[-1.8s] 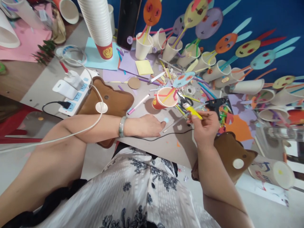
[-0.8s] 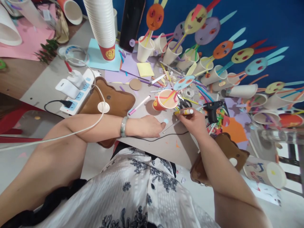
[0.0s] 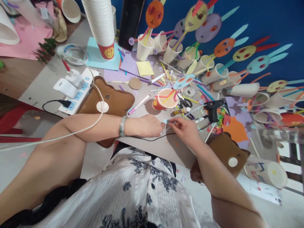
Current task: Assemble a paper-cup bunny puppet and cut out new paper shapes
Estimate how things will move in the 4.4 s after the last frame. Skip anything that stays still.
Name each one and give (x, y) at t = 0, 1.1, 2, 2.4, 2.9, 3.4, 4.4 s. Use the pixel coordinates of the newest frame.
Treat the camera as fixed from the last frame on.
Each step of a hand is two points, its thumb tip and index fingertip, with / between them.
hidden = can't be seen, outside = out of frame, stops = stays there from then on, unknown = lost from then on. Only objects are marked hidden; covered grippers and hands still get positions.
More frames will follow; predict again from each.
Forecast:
small light-blue paper circle: (165, 120) (170, 121) (174, 123) (174, 122) (178, 122) (172, 126) (183, 115)
red paper-cup puppet with blue bunny head: (168, 98) (168, 98) (168, 98) (168, 98) (168, 98) (168, 98) (174, 96)
left hand: (158, 133)/(159, 127) (165, 123)/(164, 120) (174, 120)/(171, 120) (171, 121)/(171, 123) (174, 123)/(170, 120) (168, 124)/(168, 124) (169, 104)/(169, 99)
right hand: (170, 123)/(168, 122) (173, 121)/(171, 121) (177, 122)/(179, 123) (171, 123)/(176, 123) (178, 121)/(180, 124) (173, 125)/(175, 124) (183, 115)/(185, 118)

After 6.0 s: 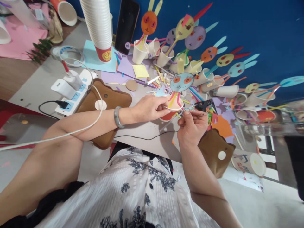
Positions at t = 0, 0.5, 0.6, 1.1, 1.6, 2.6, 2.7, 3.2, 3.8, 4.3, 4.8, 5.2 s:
small light-blue paper circle: (185, 110) (185, 110) (184, 111) (184, 110) (183, 108) hidden hidden hidden hidden hidden (167, 121) (166, 120)
red paper-cup puppet with blue bunny head: (174, 103) (174, 103) (174, 103) (174, 103) (173, 102) (168, 95) (167, 94) (164, 96) stops
left hand: (169, 111)/(163, 111) (170, 110)/(169, 108) (170, 110)/(169, 109) (169, 111)/(169, 109) (168, 108)/(166, 108) (162, 102)/(159, 105) (161, 101)/(158, 104) (172, 79)/(161, 96) (165, 70)/(161, 89) (166, 73)/(161, 92) (166, 118)/(164, 118) (160, 119)/(163, 120)
right hand: (186, 108)/(193, 115) (189, 109)/(188, 111) (186, 109)/(186, 112) (183, 108)/(184, 115) (179, 111)/(184, 112) (146, 124)/(145, 124) (146, 121)/(145, 121) (141, 112)/(138, 110) (129, 108)/(128, 107) (139, 117)/(139, 120) (164, 118)/(169, 121) (166, 119)/(171, 119)

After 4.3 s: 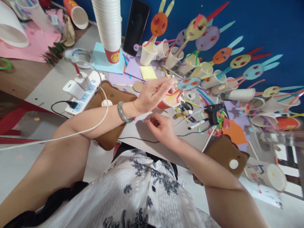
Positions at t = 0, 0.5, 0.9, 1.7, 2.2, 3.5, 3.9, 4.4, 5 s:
yellow glue tube: (182, 114) (182, 114) (182, 114) (182, 114) (182, 114) (179, 121) (182, 122) (177, 122) (181, 120)
small light-blue paper circle: hidden (174, 125) (173, 123) (171, 121) stops
left hand: (177, 76)/(170, 95) (173, 122)/(171, 121) (167, 122)/(170, 124) (168, 122)/(161, 124) (162, 130)/(161, 127) (161, 133)/(162, 123) stops
right hand: (146, 120)/(145, 122) (172, 121)/(177, 125) (173, 123)/(178, 122) (170, 124)/(171, 123) (169, 122)/(170, 120) (175, 123)/(178, 121) (176, 122)/(176, 121) (172, 122)/(173, 121) (176, 120)/(176, 118)

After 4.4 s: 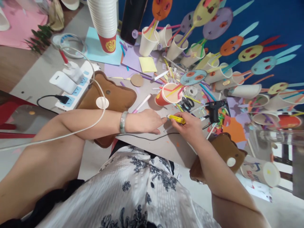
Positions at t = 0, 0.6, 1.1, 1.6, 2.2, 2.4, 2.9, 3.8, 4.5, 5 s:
yellow glue tube: (177, 119) (182, 117) (174, 118) (179, 116) (184, 115) (179, 115) (187, 114) (184, 115) (183, 113) (181, 116)
left hand: (159, 132)/(162, 120) (159, 132)/(163, 120) (158, 133)/(162, 120) (158, 133)/(163, 120) (157, 133)/(163, 120) (157, 133)/(163, 120) (157, 132)/(162, 120) (156, 128)/(162, 118) (156, 131)/(161, 119) (162, 120)/(158, 119)
right hand: (172, 119)/(172, 118) (176, 117)/(176, 115) (168, 118)/(168, 116) (173, 116)/(174, 116) (177, 114)/(179, 113) (173, 116)/(174, 115) (181, 113)/(182, 112) (177, 115)/(179, 113) (176, 112)/(178, 110) (174, 115)/(176, 115)

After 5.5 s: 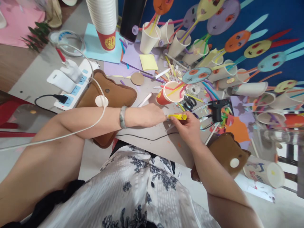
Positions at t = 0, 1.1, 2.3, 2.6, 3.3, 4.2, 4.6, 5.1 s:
yellow glue tube: (178, 117) (178, 121) (180, 123) (176, 121) (180, 121) (198, 123) (217, 114) (212, 103)
left hand: (156, 117)/(157, 122) (159, 118)/(166, 117) stops
right hand: (169, 116)/(176, 119) (172, 121)/(173, 120) (174, 123)/(175, 122) (170, 121)/(171, 120) (174, 120)/(175, 120) (195, 127)/(200, 118) (210, 115)/(225, 112) (206, 100)/(219, 102)

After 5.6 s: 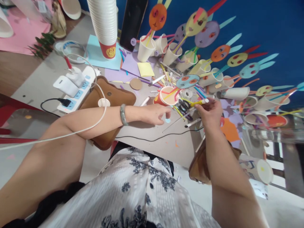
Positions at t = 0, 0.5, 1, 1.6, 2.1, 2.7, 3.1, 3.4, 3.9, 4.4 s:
small light-blue paper circle: (168, 120) (178, 121) (178, 119) (177, 118) (173, 120) (175, 116) (177, 113) (178, 109) (162, 99) (162, 94)
left hand: (160, 121)/(167, 118) (174, 126)/(176, 119) (174, 122)/(176, 116) (178, 119)/(175, 112) (169, 119)/(170, 119) (170, 115)/(169, 116) (173, 113)/(171, 112) (167, 92)/(167, 90) (155, 98)/(158, 93) (158, 95)/(161, 93)
right hand: (193, 105)/(207, 100) (179, 124)/(183, 119) (177, 119)/(178, 118) (174, 118)/(178, 120) (174, 121)/(174, 122) (173, 118)/(176, 116) (176, 114)/(178, 116) (176, 111)/(178, 113) (162, 101)/(164, 103) (162, 96)/(163, 98)

